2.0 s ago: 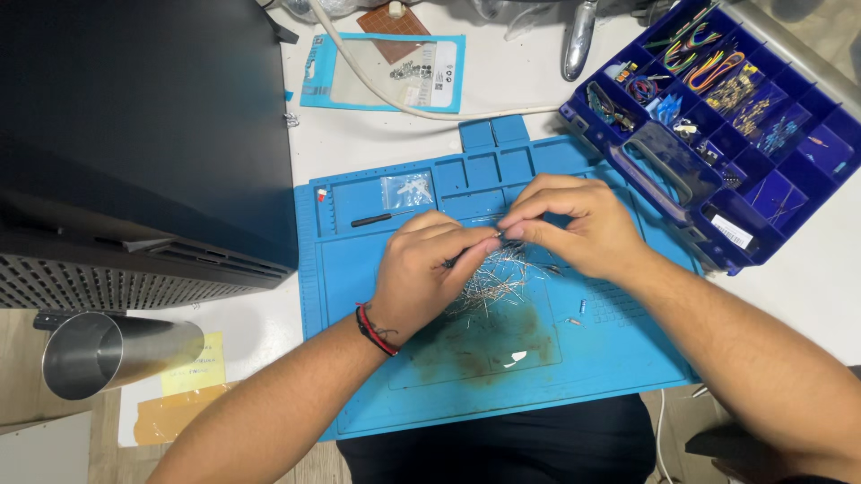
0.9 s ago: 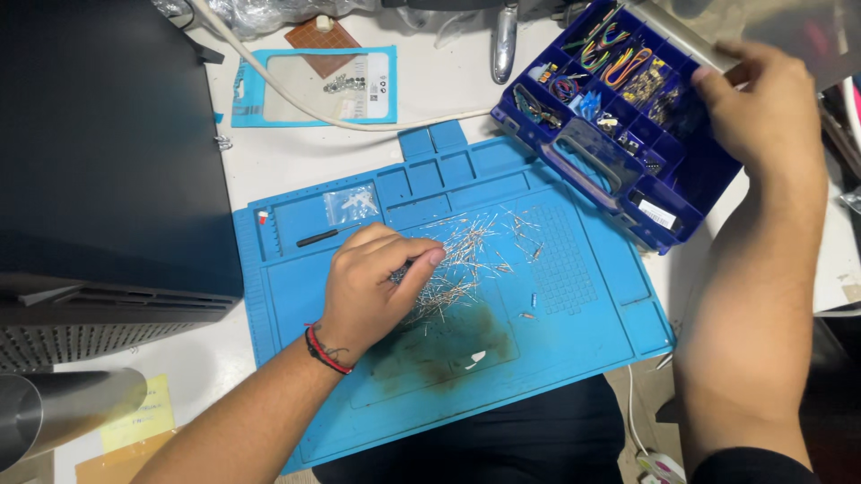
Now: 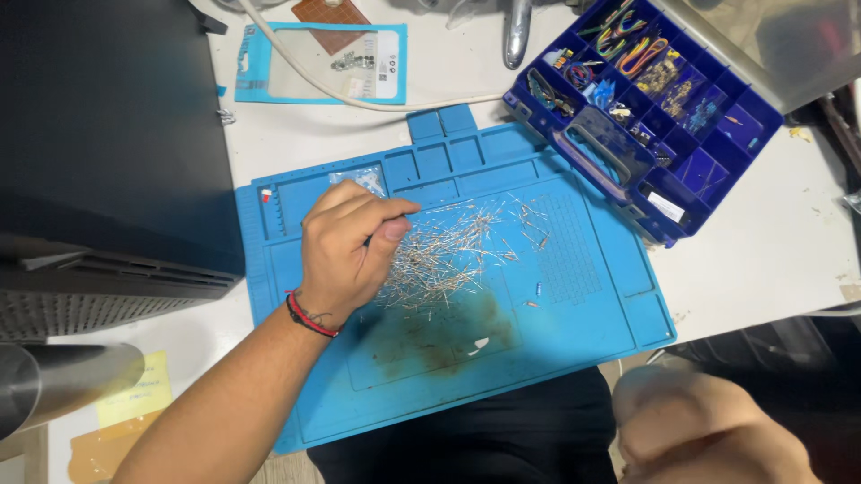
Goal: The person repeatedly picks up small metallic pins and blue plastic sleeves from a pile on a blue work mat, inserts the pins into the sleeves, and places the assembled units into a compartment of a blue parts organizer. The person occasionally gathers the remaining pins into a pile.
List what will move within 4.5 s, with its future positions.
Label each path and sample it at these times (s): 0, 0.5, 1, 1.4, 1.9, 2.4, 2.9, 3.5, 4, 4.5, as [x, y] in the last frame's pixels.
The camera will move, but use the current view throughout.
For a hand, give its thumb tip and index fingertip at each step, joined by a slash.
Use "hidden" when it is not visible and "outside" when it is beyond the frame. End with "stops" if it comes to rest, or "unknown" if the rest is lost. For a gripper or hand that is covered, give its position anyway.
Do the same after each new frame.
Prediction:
small resistor with wire leads: hidden hidden hidden hidden hidden [435, 242] [437, 221] [437, 205] [434, 202] [435, 211]
left hand: [401, 219]/[416, 212] [369, 203]/[383, 184] [382, 200]/[389, 195] [378, 228]/[382, 218] [393, 240]/[402, 236] [418, 252]/[415, 244] [429, 229]/[433, 224] [427, 211]/[437, 203] [421, 205]/[425, 191] [423, 210]/[430, 210]

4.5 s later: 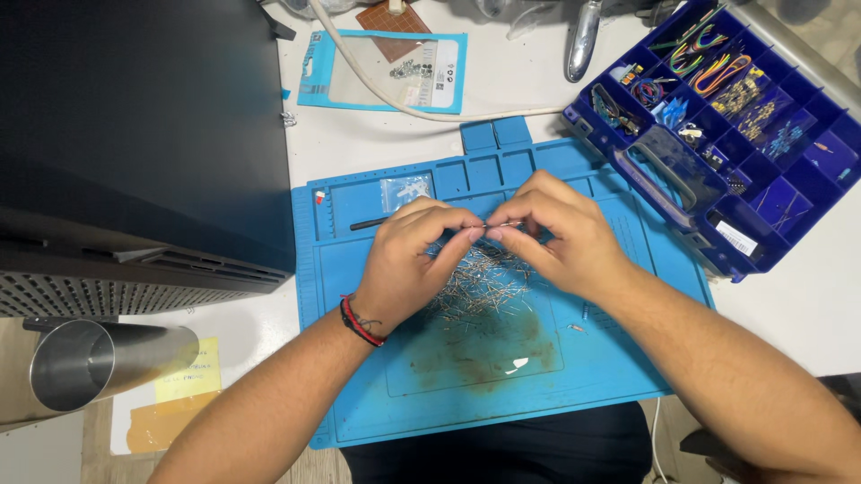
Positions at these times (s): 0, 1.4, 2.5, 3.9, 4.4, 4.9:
left hand: [474, 226]/[481, 226] [478, 233]/[483, 237] [476, 233]/[482, 233] [490, 241]/[487, 221] [490, 254]/[486, 239] [485, 243]/[480, 228]
right hand: [493, 227]/[490, 221] [494, 225]/[492, 226] [496, 220]/[497, 221] [795, 74]/[841, 44] [489, 253]/[497, 237] [505, 223]/[513, 227]

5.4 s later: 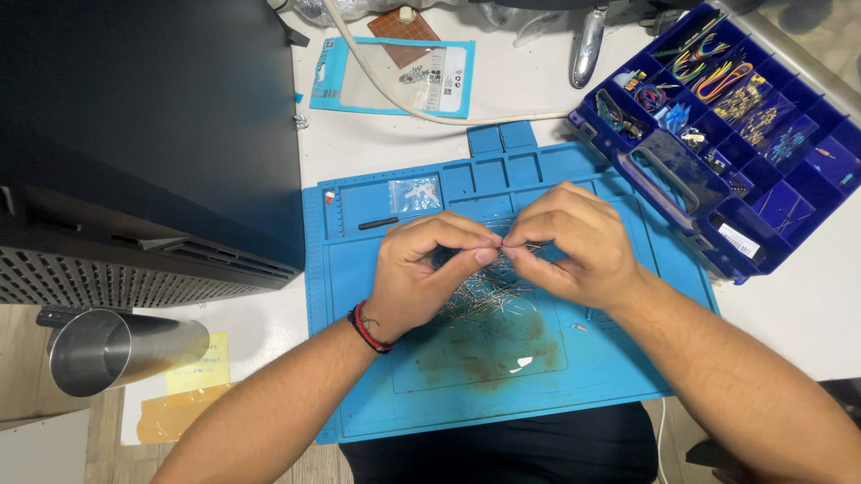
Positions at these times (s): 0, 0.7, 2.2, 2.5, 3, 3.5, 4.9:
left hand: [496, 251]/[492, 247] [494, 243]/[494, 236] [481, 231]/[484, 230] [486, 234]/[486, 218] [478, 232]/[487, 222] [466, 227]/[477, 220] [494, 244]/[495, 241]
right hand: [502, 240]/[508, 245] [500, 231]/[506, 231] [509, 229]/[513, 226] [594, 174]/[582, 188] [830, 97]/[819, 82] [581, 222]/[576, 189] [510, 239]/[509, 234]

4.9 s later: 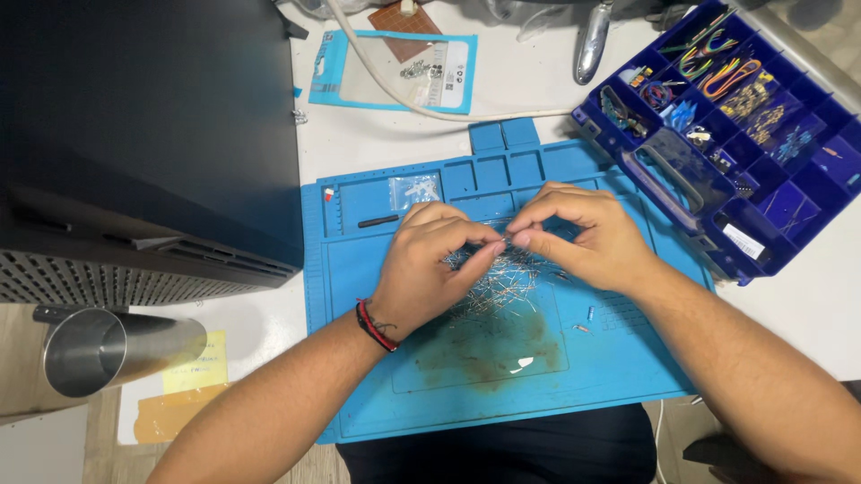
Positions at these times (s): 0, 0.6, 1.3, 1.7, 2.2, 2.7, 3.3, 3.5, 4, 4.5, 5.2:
left hand: [496, 243]/[497, 239] [497, 246]/[501, 238] [493, 241]/[490, 212] [499, 243]/[500, 232] [496, 238]/[497, 229] [502, 241]/[501, 230] [503, 242]/[502, 236] [501, 241]/[499, 231] [497, 236]/[500, 233] [496, 239]/[499, 237] [492, 242]/[507, 235]
right hand: [512, 237]/[511, 233] [513, 235]/[507, 232] [512, 229]/[507, 221] [516, 226]/[514, 224] [526, 215]/[520, 214] [517, 228]/[513, 222] [517, 226]/[508, 223] [516, 226]/[507, 222] [507, 230]/[505, 224] stops

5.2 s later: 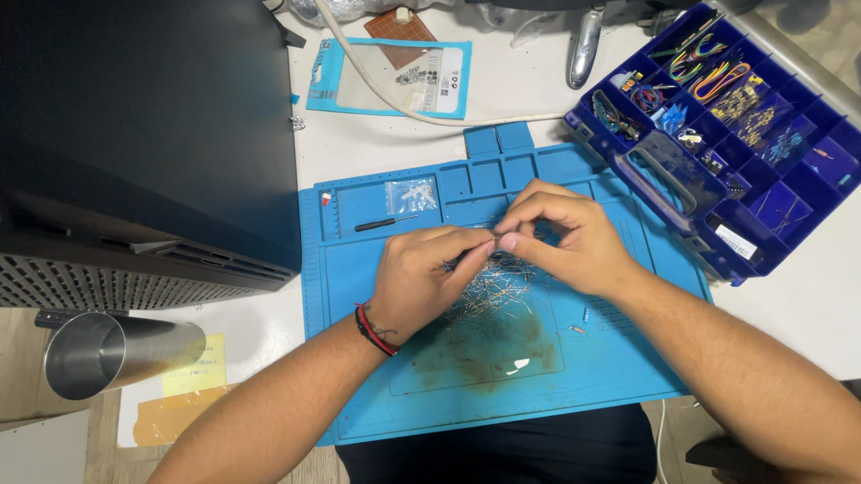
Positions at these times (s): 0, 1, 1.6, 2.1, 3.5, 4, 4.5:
small resistor with wire leads: [496, 237] [506, 246] [505, 246] [507, 248] [502, 241] [506, 235] [805, 101]
right hand: [501, 236]/[499, 229] [514, 245]/[519, 248] [510, 244]/[513, 246] [508, 244]/[512, 249] [509, 237]/[507, 238] [520, 227]/[514, 228] [860, 79]/[852, 86]

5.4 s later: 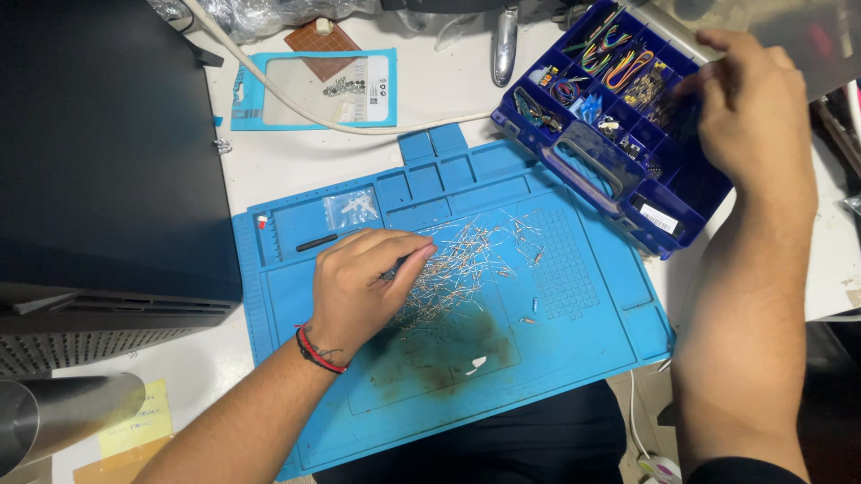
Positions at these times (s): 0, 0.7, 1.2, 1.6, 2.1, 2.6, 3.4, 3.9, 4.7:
small resistor with wire leads: [439, 226] [439, 226] [439, 226] [439, 226] [439, 226] [417, 233] [425, 243] [426, 246] [429, 248]
left hand: [431, 248]/[428, 248] [362, 255]/[388, 215] [400, 255]/[406, 240] [412, 254]/[419, 247] [414, 252]/[412, 254] [415, 246]/[409, 255] [429, 248]/[430, 234] [435, 256]/[429, 235] [429, 249]/[433, 246]
right hand: [711, 68]/[700, 36] [694, 58]/[704, 15] [450, 251]/[454, 235] [452, 237]/[454, 231] [455, 228]/[454, 225] [448, 233]/[445, 230] [436, 246]/[443, 236] stops

